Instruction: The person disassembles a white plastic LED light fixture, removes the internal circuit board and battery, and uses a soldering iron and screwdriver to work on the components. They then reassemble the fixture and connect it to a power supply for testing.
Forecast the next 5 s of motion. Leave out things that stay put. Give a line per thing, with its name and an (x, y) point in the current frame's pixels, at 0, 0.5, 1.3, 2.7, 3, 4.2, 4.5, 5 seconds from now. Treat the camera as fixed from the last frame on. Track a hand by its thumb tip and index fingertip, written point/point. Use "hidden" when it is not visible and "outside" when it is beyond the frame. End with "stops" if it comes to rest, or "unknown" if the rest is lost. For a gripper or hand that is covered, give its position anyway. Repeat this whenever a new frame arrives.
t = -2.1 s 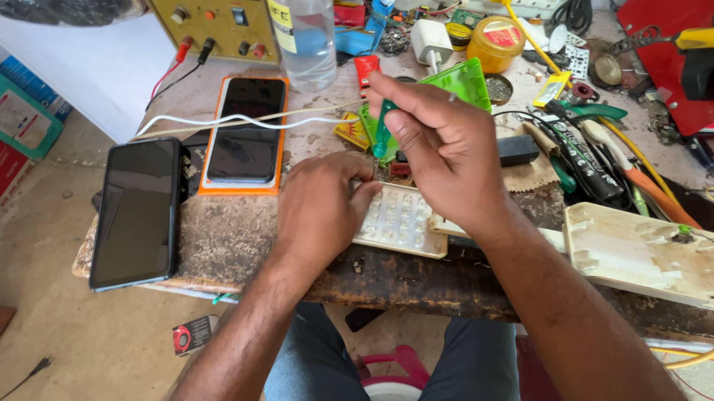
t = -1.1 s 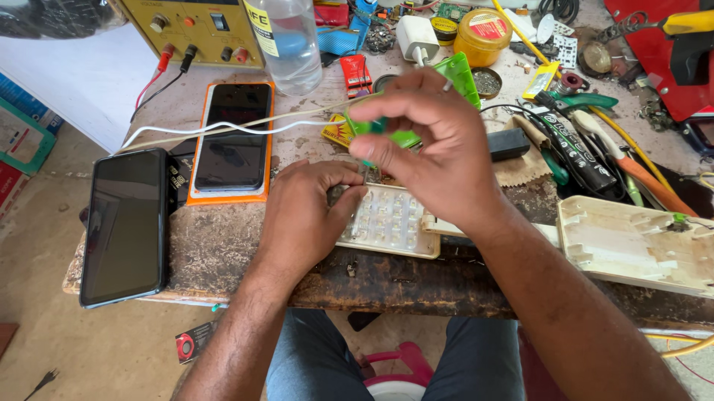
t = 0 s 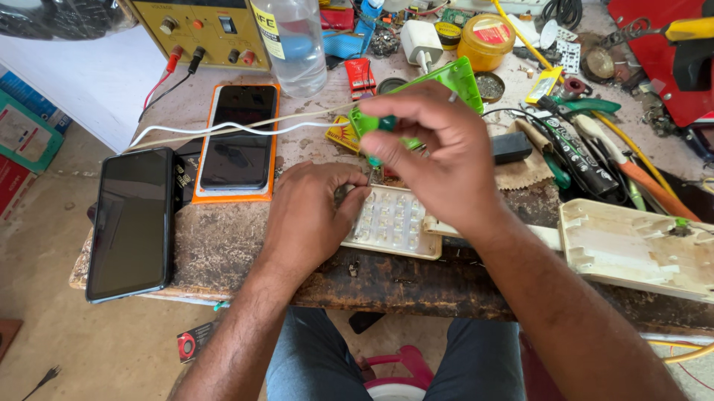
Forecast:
green-handled screwdriver: (377, 156) (466, 90) (409, 120) (315, 134) (312, 141) (305, 143) (315, 141) (312, 143)
white plastic LED lamp: (386, 222) (332, 211) (332, 211) (369, 214) stops
left hand: (365, 193)/(361, 184) (427, 245)/(428, 234) (346, 227)/(347, 205) (288, 198)/(286, 159) (290, 200)/(287, 160) (307, 183)/(305, 172) stops
right hand: (381, 134)/(375, 102) (506, 44)/(512, 49) (420, 88)/(438, 54) (307, 107)/(313, 80) (292, 130)/(312, 100) (303, 120)/(290, 92) (303, 113)/(290, 84) (307, 121)/(291, 93)

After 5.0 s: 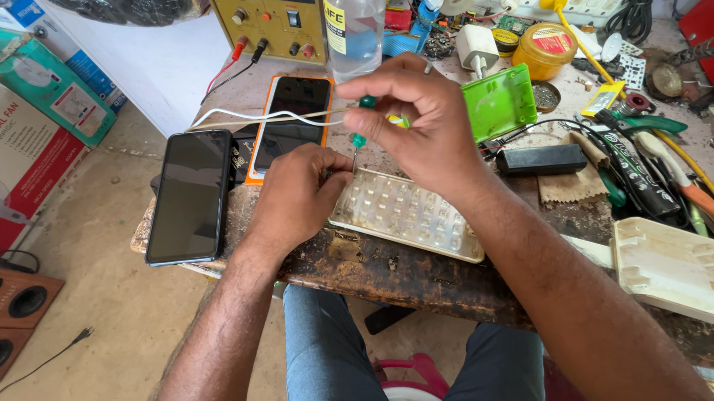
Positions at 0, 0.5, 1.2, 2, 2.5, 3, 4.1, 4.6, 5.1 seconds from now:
green-handled screwdriver: (359, 138) (434, 56) (433, 60) (338, 167) (336, 176) (320, 198) (341, 167) (347, 170) (341, 182)
white plastic LED lamp: (403, 214) (407, 211) (407, 211) (393, 218) (392, 220) (394, 231) (394, 221) stops
left hand: (346, 179)/(345, 168) (354, 168)/(348, 163) (471, 280)/(484, 260) (319, 219)/(313, 190) (329, 224)/(319, 192) (342, 223)/(328, 194) (321, 204)/(325, 176) (324, 210)/(333, 186) (334, 222)/(329, 179)
right hand: (356, 116)/(345, 87) (453, 32)/(464, 23) (448, 33)/(453, 11) (334, 154)/(329, 113) (326, 158)/(329, 130) (340, 172)/(314, 169) (333, 154)/(330, 112) (326, 164)/(334, 122) (328, 166)/(314, 136)

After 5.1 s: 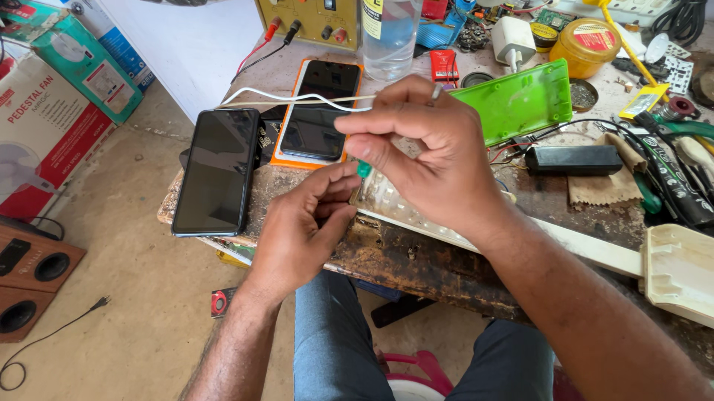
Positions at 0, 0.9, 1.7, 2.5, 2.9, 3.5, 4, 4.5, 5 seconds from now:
green-handled screwdriver: (364, 168) (366, 159) (369, 151) (571, 163) (482, 152) (411, 123) (519, 81) (501, 136) hidden
white plastic LED lamp: (411, 214) (423, 211) (424, 205) (435, 203) stops
green lamp base cover: (508, 102) (508, 102) (508, 102) (508, 102) (508, 102) (508, 102) (508, 102) (498, 103) (482, 122)
left hand: (351, 209)/(349, 167) (359, 206)/(356, 188) (358, 198)/(350, 188) (479, 262)/(487, 251) (407, 212)/(396, 195) (361, 197)/(360, 190) (409, 132)/(403, 128) (440, 119)/(432, 86) (444, 111)/(435, 88)
right hand: (353, 151)/(341, 120) (374, 144)/(356, 116) (369, 132)/(351, 94) (592, 124)/(602, 95) (450, 157)/(445, 129) (392, 137)/(399, 130) (491, 90)/(495, 75) (489, 157)/(490, 147) (511, 111)/(506, 95)

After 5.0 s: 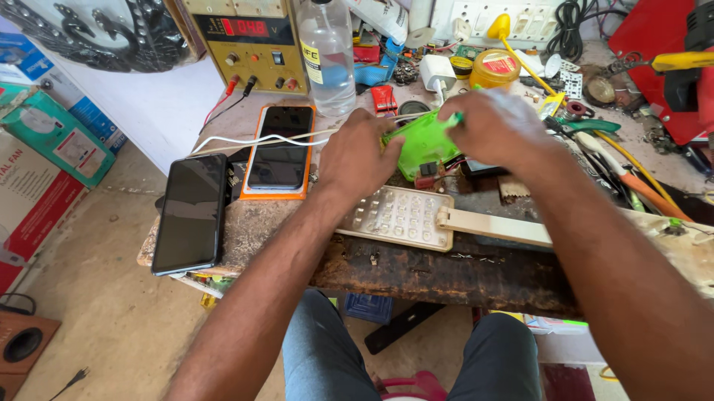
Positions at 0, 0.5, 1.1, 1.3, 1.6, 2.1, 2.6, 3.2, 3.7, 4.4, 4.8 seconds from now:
white plastic LED lamp: (396, 216) (396, 216) (386, 190) (380, 167) (375, 160) (377, 164) (386, 149) (383, 165) (389, 164) (389, 175) (388, 171)
green lamp head back cover: hidden hidden hidden (301, 168) (302, 156) (344, 180) (372, 172) (366, 196) (377, 192) (382, 211) (384, 210)
green lamp base cover: (426, 143) (450, 128) stops
left hand: (396, 137)/(386, 119) (350, 247)/(321, 162) (362, 219)/(310, 112) (397, 193)/(349, 115) (434, 208)/(386, 122) (429, 228)/(393, 135) (425, 210)/(418, 160) (401, 231)/(402, 186) (388, 208)/(349, 131) (375, 212)/(335, 117) (381, 207)/(338, 114)
right hand: (455, 130)/(448, 118) (455, 192)/(456, 153) (465, 225)/(462, 192) (453, 206)/(455, 177) (445, 203)/(445, 177) (444, 210)/(442, 181) (449, 191)/(447, 173) (424, 240)/(413, 151) (425, 230)/(416, 152) (400, 241)/(417, 151) (399, 226)/(408, 154)

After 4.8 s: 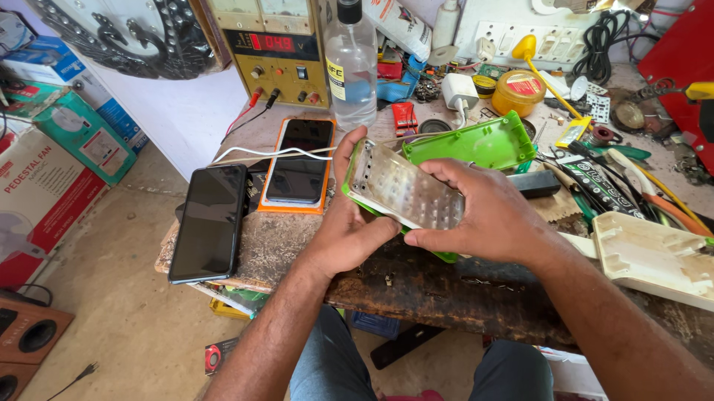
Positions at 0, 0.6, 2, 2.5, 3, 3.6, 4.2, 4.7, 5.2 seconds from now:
white plastic LED lamp: (406, 188) (409, 186) (422, 142) (464, 96) (473, 84) (455, 81) (428, 116) (419, 126) (421, 124)
green lamp head back cover: (399, 226) (406, 228) (383, 217) (381, 220) (407, 248) stops
green LED circuit board: hidden hidden (404, 195) (421, 183) (449, 181) (424, 189) (416, 198) (415, 247) (427, 245)
left hand: (396, 222)/(358, 128) (387, 216)/(367, 125) (344, 176)/(350, 140) (358, 175)/(333, 146) (467, 215)/(433, 140) (453, 218)/(410, 159) (425, 223)/(401, 168) (400, 250)/(394, 203) (410, 250)/(402, 222)
right hand: (414, 242)/(425, 170) (426, 238)/(427, 169) (413, 183)/(429, 114) (443, 111)/(441, 86) (453, 92)/(445, 81) (439, 88)/(436, 67) (412, 142)/(446, 84) (414, 171)/(442, 101) (423, 176)/(452, 115)

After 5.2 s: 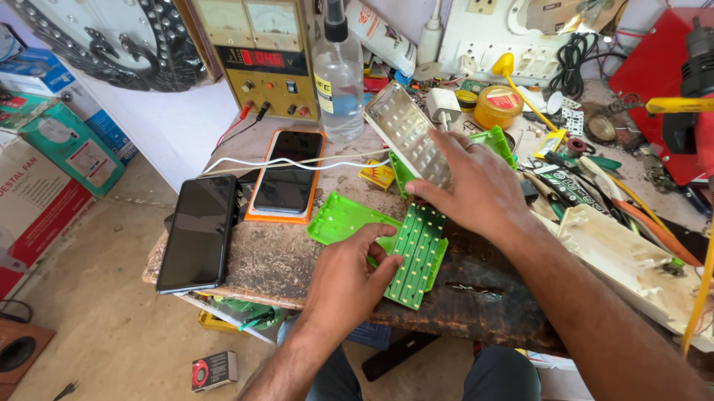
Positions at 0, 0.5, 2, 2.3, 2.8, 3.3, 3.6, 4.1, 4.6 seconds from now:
white plastic LED lamp: (408, 136) (409, 142) (402, 148) (402, 148) (412, 140) (440, 138) (437, 139) (428, 144) (428, 144)
green LED circuit board: (415, 254) (406, 260) (381, 244) (385, 256) (407, 219) (420, 212) (418, 210) (407, 210) (400, 212)
left hand: (399, 259)/(390, 231) (393, 269)/(384, 235) (385, 247)/(379, 186) (427, 238)/(400, 185) (418, 227)/(415, 185) (437, 226)/(423, 181) (434, 222)/(421, 179) (435, 234)/(411, 188) (421, 229)/(405, 188)
right hand: (411, 186)/(437, 128) (569, 241)/(578, 220) (489, 303)/(489, 285) (483, 272)/(487, 249) (438, 213)/(448, 159) (485, 155)/(482, 150) (485, 157)/(479, 148) (459, 192)/(469, 130) (479, 234)/(493, 181)

